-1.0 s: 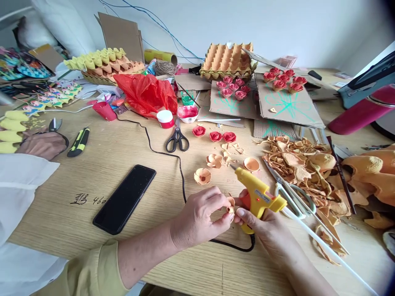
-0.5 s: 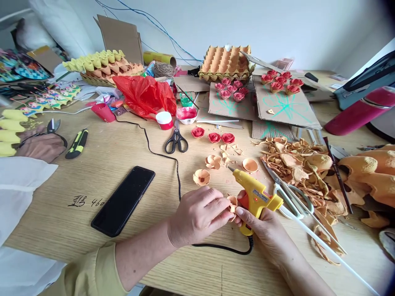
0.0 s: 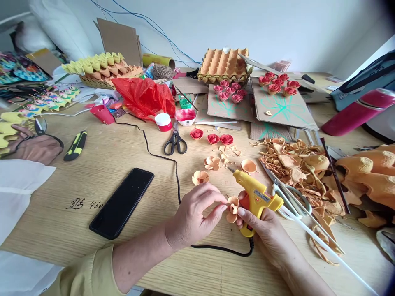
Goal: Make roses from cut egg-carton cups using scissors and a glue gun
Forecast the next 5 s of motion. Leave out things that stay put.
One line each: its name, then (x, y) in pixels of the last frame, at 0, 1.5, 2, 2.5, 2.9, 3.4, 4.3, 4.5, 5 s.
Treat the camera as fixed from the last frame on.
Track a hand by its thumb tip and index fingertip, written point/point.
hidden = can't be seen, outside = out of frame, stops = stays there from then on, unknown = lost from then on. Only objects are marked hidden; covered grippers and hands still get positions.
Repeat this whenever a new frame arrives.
yellow hot glue gun: (256, 196) (255, 196) (250, 199) (265, 198) (270, 221) (258, 224) (255, 227) stops
orange egg-carton rose bud: (233, 209) (235, 210) (234, 213) (223, 206) (219, 192) (214, 191) stops
left hand: (223, 204)/(227, 206) (215, 197)/(211, 204) (232, 214)/(239, 209) (220, 206)/(225, 206) (219, 195)/(221, 192) (213, 195)/(218, 192) stops
right hand: (239, 207)/(238, 201) (241, 207)/(239, 202) (240, 209)/(240, 227) (251, 205)/(242, 203) (253, 233)/(245, 227) (243, 236)/(238, 234) (239, 235)/(240, 238) (239, 236)/(241, 240) (238, 234)/(239, 237)

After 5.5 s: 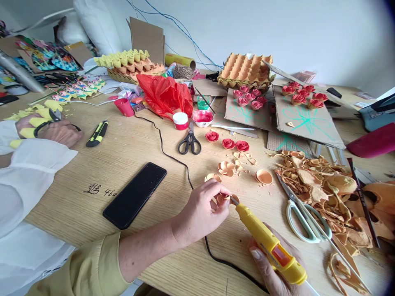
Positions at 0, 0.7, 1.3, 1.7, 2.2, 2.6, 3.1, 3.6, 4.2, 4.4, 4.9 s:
yellow hot glue gun: (270, 243) (270, 244) (275, 243) (291, 230) (328, 218) (290, 219) (354, 225) (275, 212) (273, 211) (269, 211) (277, 215)
orange egg-carton rose bud: (228, 198) (228, 198) (227, 197) (232, 203) (238, 214) (243, 226) (234, 205) (241, 218) (243, 222) (240, 223) (238, 226)
left hand: (225, 201)/(233, 199) (226, 201)/(233, 200) (225, 200)/(231, 197) (229, 206)/(233, 204) (231, 215)/(238, 215) (237, 226)/(244, 226) (230, 205)/(233, 204) (238, 218)/(240, 218) (240, 225)/(242, 226) (236, 224)/(239, 228) (236, 228)/(236, 228)
right hand: (253, 248)/(253, 255) (253, 248)/(253, 253) (258, 250)/(257, 257) (295, 239)/(267, 243) (337, 221)/(310, 220) (265, 221)/(265, 215) (316, 221)/(319, 222) (246, 224)/(252, 213) (249, 221)/(254, 213) (245, 222)/(250, 215) (249, 220)/(254, 218)

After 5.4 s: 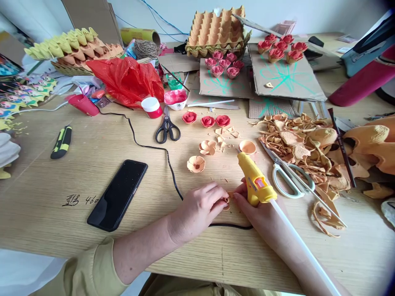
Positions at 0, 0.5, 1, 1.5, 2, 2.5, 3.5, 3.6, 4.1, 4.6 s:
yellow hot glue gun: (255, 180) (252, 180) (253, 180) (253, 182) (250, 184) (248, 183) (255, 187) (255, 188) (262, 190) (266, 194)
left hand: (225, 202)/(227, 203) (227, 202)/(229, 204) (224, 205)/(228, 204) (227, 203)/(228, 205) (227, 202)/(229, 204) (223, 192)/(230, 195) (229, 210)/(230, 200) (228, 208)/(229, 201) (231, 207)/(231, 200) (231, 207)/(234, 198)
right hand: (234, 192)/(239, 189) (235, 193)/(238, 192) (235, 195)/(238, 191) (233, 200)/(234, 194) (233, 200)/(235, 193) (232, 201)/(234, 191) (233, 201)/(234, 199) (233, 201)/(234, 198) (234, 202)/(236, 197) (237, 203)/(238, 199)

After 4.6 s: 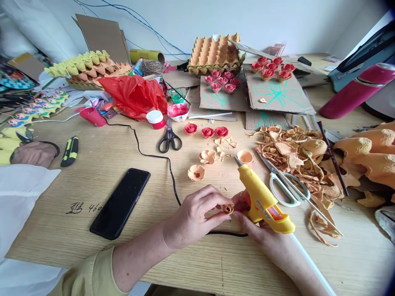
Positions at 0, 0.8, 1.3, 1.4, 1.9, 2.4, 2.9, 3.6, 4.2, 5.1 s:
yellow hot glue gun: (262, 201) (261, 203) (269, 198) (268, 198) (258, 205) (257, 206) (256, 209) (257, 212) (253, 215) (251, 192)
orange egg-carton rose bud: (228, 209) (210, 185) (211, 185) (211, 185) (210, 185) (211, 186) (211, 187) (212, 186) (210, 185) (227, 207)
left hand: (230, 215)/(232, 206) (213, 190)/(215, 180) (213, 190)/(216, 181) (213, 190)/(216, 181) (212, 188)/(215, 179) (212, 189)/(217, 180) (212, 190)/(216, 180) (215, 192)/(217, 181) (214, 192)/(216, 182) (233, 214)/(228, 207)
right hand: (235, 211)/(236, 207) (244, 210)/(242, 215) (251, 208)/(248, 213) (250, 207)/(248, 215) (240, 211)/(244, 223) (239, 212)/(241, 218) (237, 211)/(241, 219) (239, 213)/(248, 223) (248, 212)/(250, 222) (234, 206)/(234, 203)

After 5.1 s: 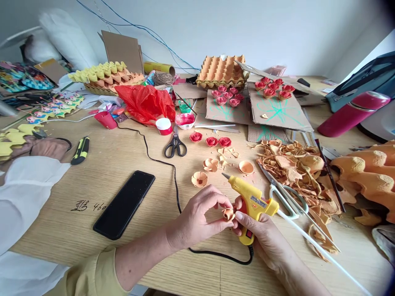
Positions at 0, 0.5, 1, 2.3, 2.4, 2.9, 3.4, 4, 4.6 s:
orange egg-carton rose bud: (229, 214) (230, 218) (232, 216) (231, 219) (231, 221) (232, 219) stops
left hand: (235, 220)/(230, 213) (240, 227)/(233, 218) (239, 224)/(235, 218) (236, 225)/(233, 223) (235, 224)/(233, 223) (237, 224)/(234, 222) (238, 226)/(235, 223) (238, 226)/(236, 222) (240, 228)/(240, 215)

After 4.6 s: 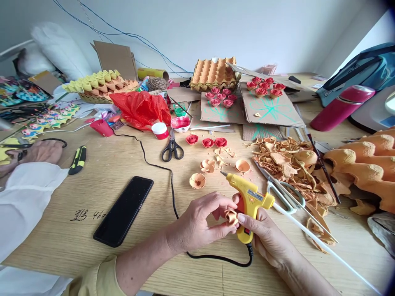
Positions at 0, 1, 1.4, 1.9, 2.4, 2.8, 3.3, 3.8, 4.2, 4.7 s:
left hand: (238, 226)/(237, 213) (236, 227)/(233, 221) (236, 227)/(234, 223) (237, 229)/(235, 224) (237, 229)/(235, 225) (236, 229)/(235, 225) (237, 228)/(234, 224) (236, 227)/(235, 225) (233, 224)/(235, 214) (233, 222)/(240, 210)
right hand: (237, 215)/(233, 205) (238, 217)/(232, 206) (237, 219)/(233, 208) (237, 219)/(232, 208) (236, 219)/(232, 207) (236, 219)/(232, 208) (236, 218)/(231, 207) (236, 218)/(231, 206) (237, 218)/(232, 208) (239, 212)/(236, 217)

